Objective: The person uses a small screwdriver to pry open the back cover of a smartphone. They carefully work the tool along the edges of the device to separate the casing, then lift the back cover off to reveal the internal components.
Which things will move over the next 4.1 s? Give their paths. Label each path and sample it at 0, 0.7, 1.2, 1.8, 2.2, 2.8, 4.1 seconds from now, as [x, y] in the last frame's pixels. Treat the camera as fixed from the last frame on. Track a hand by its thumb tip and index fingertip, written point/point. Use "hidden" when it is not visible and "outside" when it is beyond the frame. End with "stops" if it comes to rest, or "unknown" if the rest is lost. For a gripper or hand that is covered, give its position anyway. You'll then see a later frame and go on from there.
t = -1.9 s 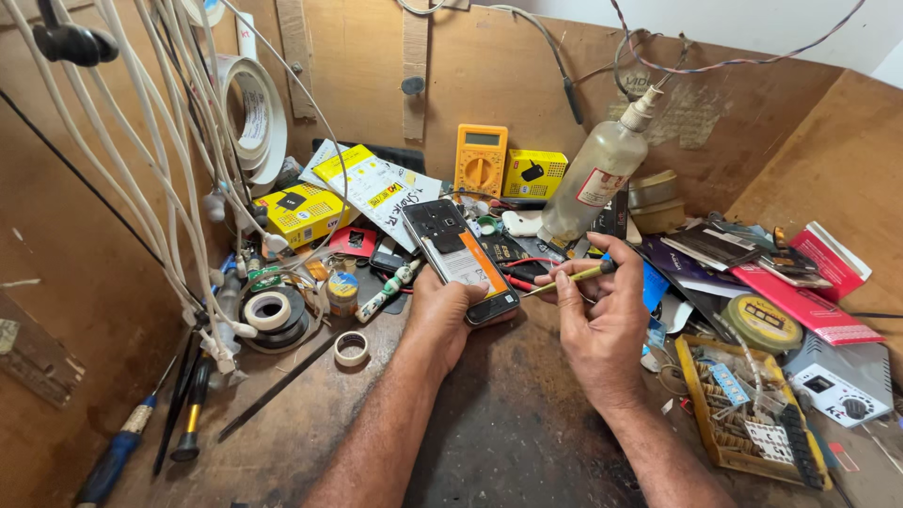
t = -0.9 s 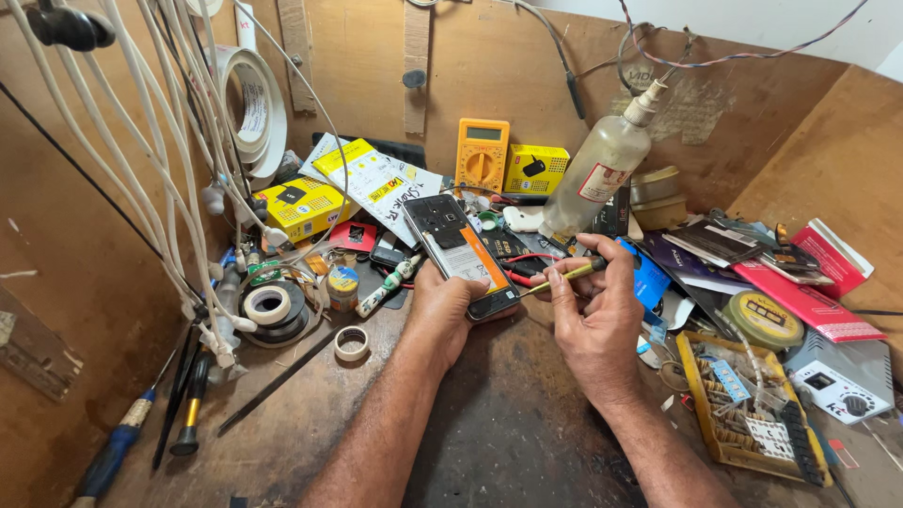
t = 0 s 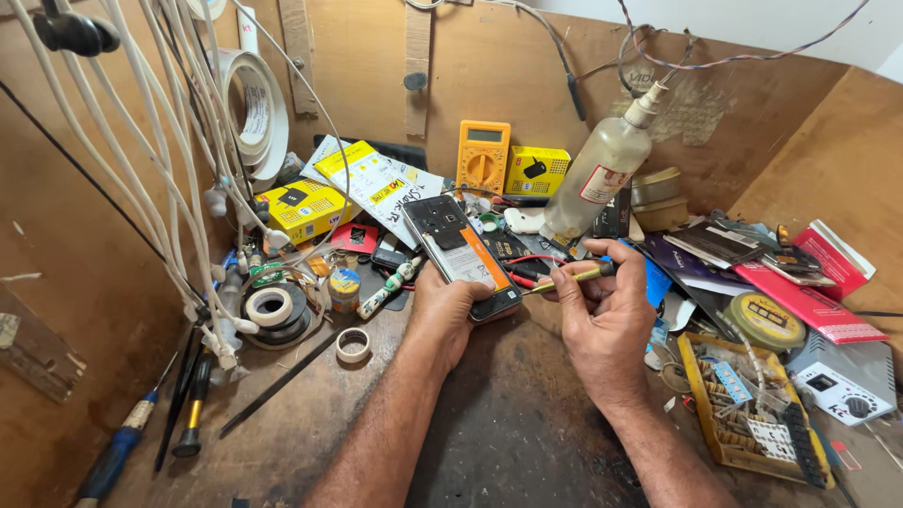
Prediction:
opened smartphone with orange-striped battery: [463, 257] [478, 267] [486, 261] stops
small gold screwdriver with black cap: [570, 279] [593, 272] [590, 271] [579, 272] [602, 252] [555, 281] [559, 264]
left hand: [487, 290]/[484, 249] [466, 275]/[434, 251] [497, 257]/[493, 254] [522, 277]/[517, 289] [502, 253]/[509, 282] [518, 259]/[515, 293] [496, 256]/[497, 273]
right hand: [556, 272]/[587, 242] [585, 260]/[620, 242] [588, 258]/[617, 239] [583, 258]/[604, 243] [586, 250]/[579, 244] [523, 283]/[527, 284] [546, 269]/[530, 260]

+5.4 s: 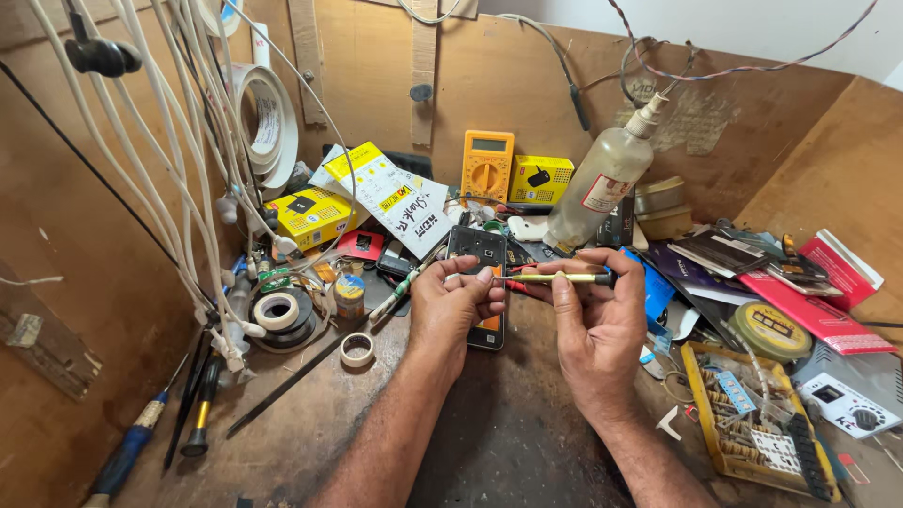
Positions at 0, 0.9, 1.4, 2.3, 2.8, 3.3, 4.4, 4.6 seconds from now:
opened smartphone with orange-striped battery: [478, 282] [478, 282] [478, 282] [467, 294] [459, 289] [453, 287] [444, 288] [445, 288]
small gold screwdriver with black cap: [556, 278] [562, 277] [571, 279] [547, 305] [533, 303] [520, 298] stops
left hand: [486, 268]/[474, 261] [492, 270]/[481, 263] [470, 245]/[482, 265] [451, 269]/[441, 264] [461, 284]/[437, 263] stops
right hand: [560, 280]/[580, 254] [564, 269]/[588, 251] [578, 268]/[604, 248] [541, 296]/[559, 261] [519, 304]/[537, 271] [502, 309]/[515, 280] [492, 301]/[513, 268] [501, 302]/[523, 271]

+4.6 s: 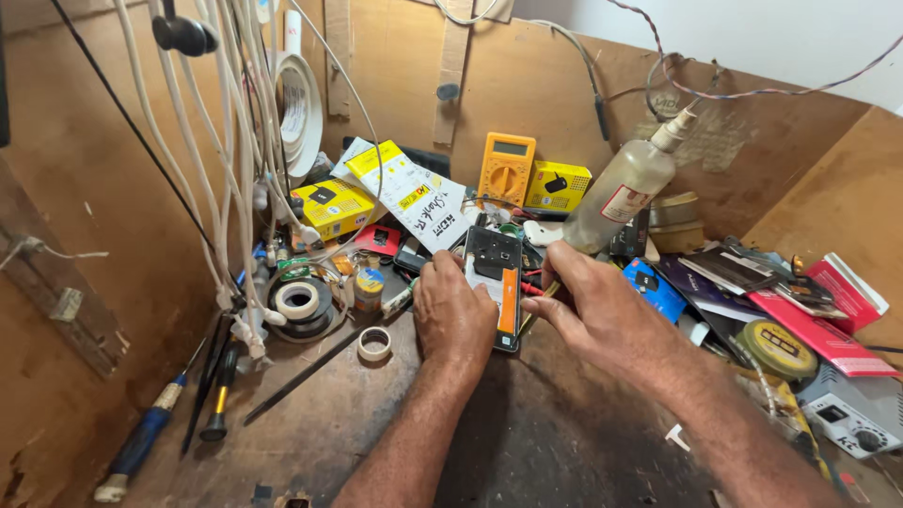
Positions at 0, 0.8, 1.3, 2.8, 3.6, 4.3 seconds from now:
opened smartphone with orange-striped battery: [494, 288] [495, 288] [496, 287] [500, 287] [499, 285] [501, 263]
small gold screwdriver with black cap: [543, 299] [546, 308] [549, 310] hidden [583, 291] [614, 288]
left hand: [479, 285]/[457, 264] [480, 286]/[457, 265] [483, 286]/[460, 265] [488, 287]/[460, 266] [493, 286]/[459, 261] [508, 283]/[487, 255]
right hand: [529, 305]/[553, 276] [531, 316]/[559, 300] [538, 324]/[553, 297] [519, 317]/[542, 310] [586, 287]/[588, 289] [640, 280]/[631, 280]

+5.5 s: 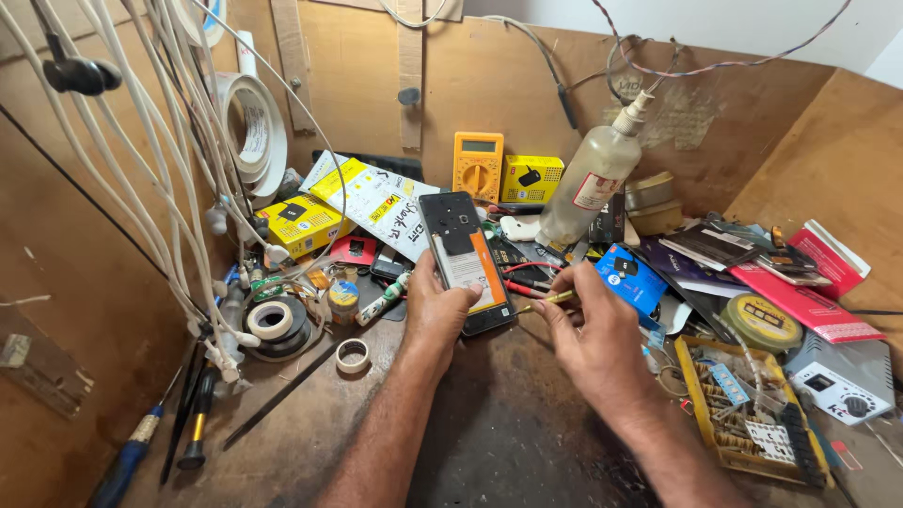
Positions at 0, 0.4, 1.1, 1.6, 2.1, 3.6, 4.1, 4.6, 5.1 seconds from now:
small gold screwdriver with black cap: [553, 299] [536, 305] [530, 302] [619, 274] [590, 302] [486, 303] [497, 304] [489, 306] [542, 282]
left hand: [476, 288]/[459, 245] [480, 286]/[461, 242] [478, 289]/[461, 252] [474, 283]/[459, 257] [463, 275]/[462, 252] [448, 267]/[458, 260] stops
right hand: [537, 299]/[557, 287] [538, 296]/[557, 291] [528, 290]/[544, 287] [625, 248]/[620, 250] [569, 315]/[576, 304] [471, 311]/[483, 307] [475, 306]/[483, 308] [466, 313]/[491, 316] [542, 269]/[533, 261]

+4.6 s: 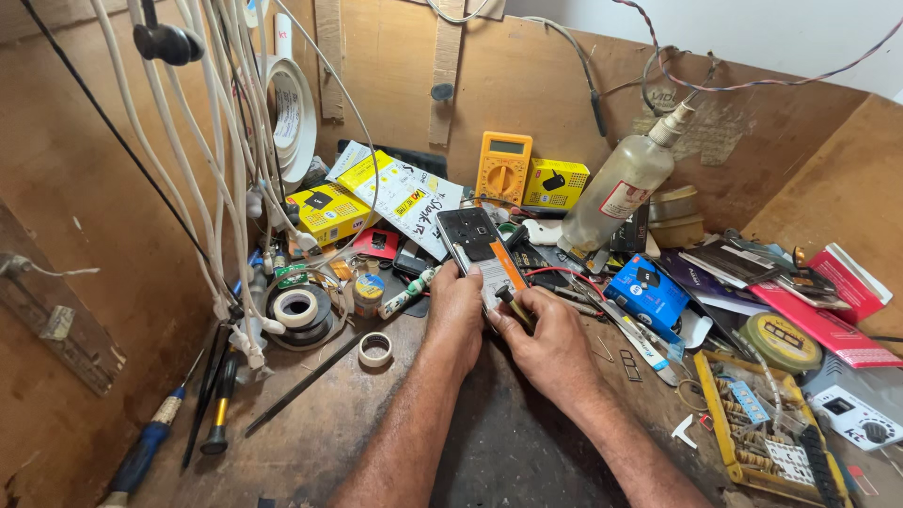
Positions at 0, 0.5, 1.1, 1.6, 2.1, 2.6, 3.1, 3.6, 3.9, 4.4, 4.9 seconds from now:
small gold screwdriver with black cap: [518, 309] [584, 289] [575, 299] [550, 304] [545, 304] [542, 306] [518, 303] stops
left hand: [477, 267]/[486, 260] [481, 263]/[488, 254] [497, 286]/[490, 256] stops
right hand: [495, 314]/[519, 319] [587, 276]/[574, 268] [557, 299]/[599, 258] [536, 308]/[572, 258] [531, 309]/[564, 261] [525, 312]/[550, 274] [525, 288]/[559, 290] [525, 298]/[530, 277] [516, 300]/[519, 287] [503, 299]/[523, 290] [521, 302]/[520, 286]

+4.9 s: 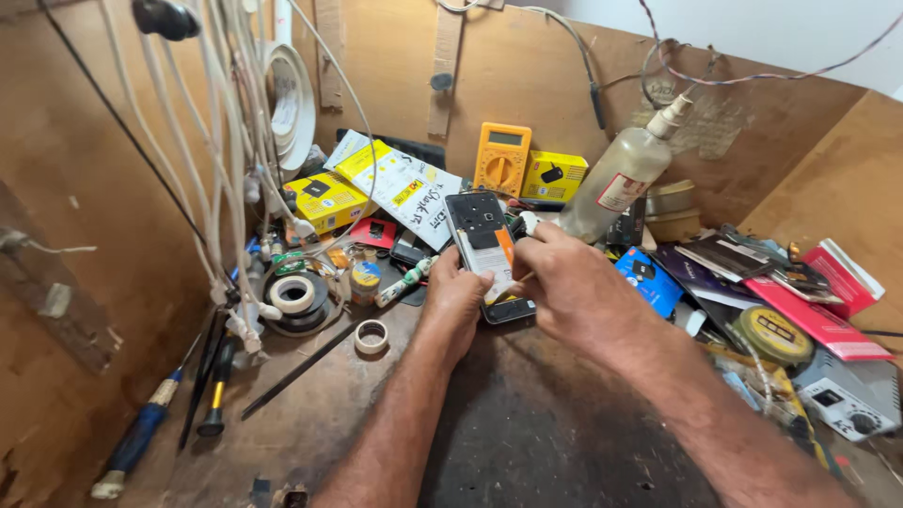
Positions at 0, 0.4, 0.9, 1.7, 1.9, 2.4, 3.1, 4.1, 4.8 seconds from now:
opened smartphone with orange-striped battery: [488, 255] [487, 255] [486, 256] [493, 253] [490, 257] [492, 255] [497, 255] [504, 259] [509, 264]
small gold screwdriver with black cap: [508, 288] [508, 291] [507, 293] [507, 294] [506, 295] [509, 289] [573, 326] [584, 342] [584, 342]
left hand: [492, 275]/[491, 243] [492, 277]/[489, 244] [491, 272]/[488, 245] [493, 275]/[485, 245] [494, 274]/[484, 244] [495, 277]/[487, 246] [494, 274]/[480, 245] [495, 252]/[500, 243] [482, 243]/[502, 246]
right hand: [518, 287]/[517, 272] [516, 287]/[517, 273] [503, 286]/[525, 280] [504, 281]/[530, 285] [522, 295]/[527, 288] [511, 298]/[513, 287] [567, 321]/[578, 323] [662, 305]/[690, 288] [791, 278]/[810, 284]

